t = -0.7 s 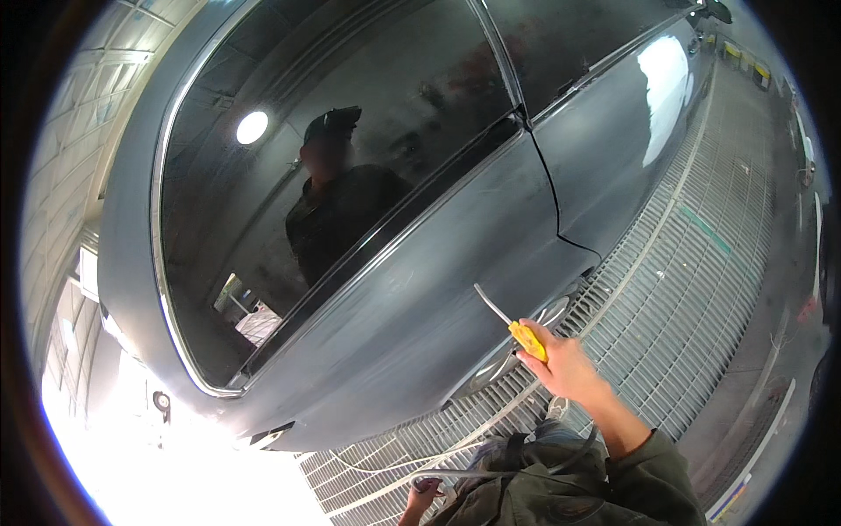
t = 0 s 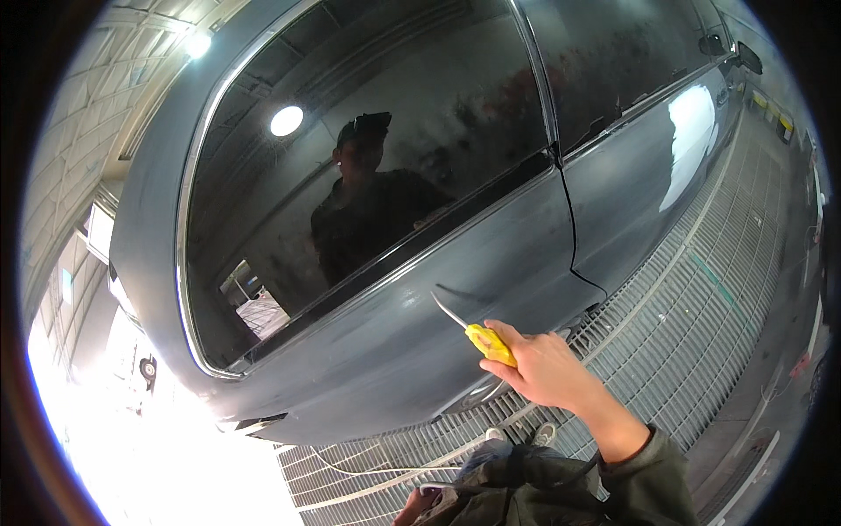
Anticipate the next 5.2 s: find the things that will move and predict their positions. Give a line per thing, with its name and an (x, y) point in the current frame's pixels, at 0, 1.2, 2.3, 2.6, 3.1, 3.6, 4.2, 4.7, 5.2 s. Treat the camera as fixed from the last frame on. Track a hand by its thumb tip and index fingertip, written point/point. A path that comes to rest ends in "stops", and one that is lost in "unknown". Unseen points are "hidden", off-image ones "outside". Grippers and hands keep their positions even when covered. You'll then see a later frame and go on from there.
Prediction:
yellow air blow gun: (489, 343) (601, 209) (582, 183) (583, 180) (600, 209) (593, 228) (490, 290) (384, 355) (316, 386)
gray air hose: (440, 487) (567, 463) (565, 445) (565, 443) (574, 466) (574, 482) (535, 510) outside outside
left hand: (439, 489)/(436, 490) (448, 472)/(452, 471) (446, 465)/(450, 466) (449, 464)/(451, 466) (447, 467)/(449, 469) (448, 465)/(451, 469) (422, 479)/(428, 483) (396, 492)/(398, 493) (377, 491)/(379, 496)
right hand: (488, 362)/(497, 323) (590, 222)/(600, 215) (571, 191)/(585, 197) (572, 186)/(586, 199) (588, 214)/(595, 228) (588, 222)/(590, 250) (482, 300)/(495, 319) (371, 367)/(392, 371) (302, 396)/(331, 395)

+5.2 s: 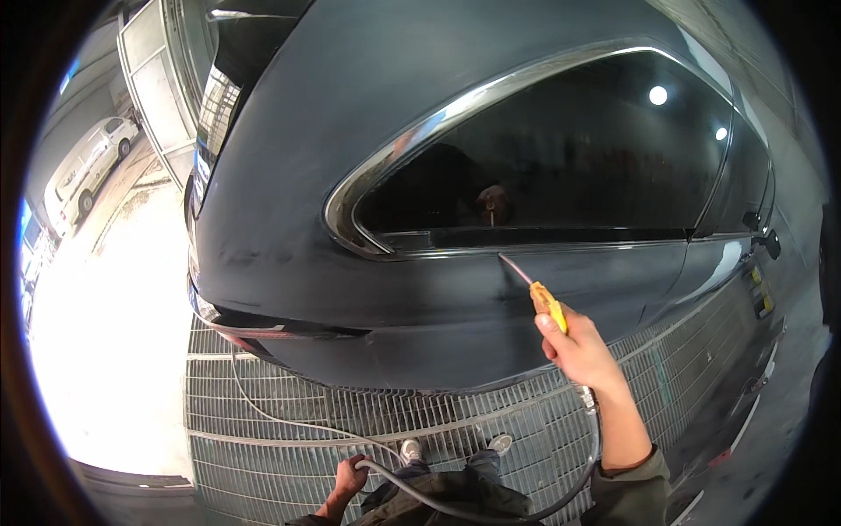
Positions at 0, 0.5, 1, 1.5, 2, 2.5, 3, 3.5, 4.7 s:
yellow air blow gun: (548, 306) (479, 307) (440, 307) (383, 288) (372, 274) (332, 208) (297, 250) (400, 219) (239, 344)
gray air hose: (499, 521) (464, 517) (459, 512) (461, 504) (441, 503) (467, 486) (461, 482) (458, 497) (423, 502)
left hand: (370, 458)/(366, 464) (365, 457)/(363, 465) (366, 452)/(363, 463) (363, 450)/(362, 461) (367, 448)/(368, 453) (377, 448)/(377, 452) (377, 449)/(378, 452) (384, 450)/(384, 455) (351, 478)/(353, 484)
right hand: (537, 312)/(536, 323) (462, 319)/(473, 309) (422, 325)/(440, 301) (369, 313)/(399, 263) (351, 304)/(382, 255) (304, 243)/(343, 201) (285, 283)/(308, 238) (380, 255)/(406, 210) (240, 360)/(253, 335)

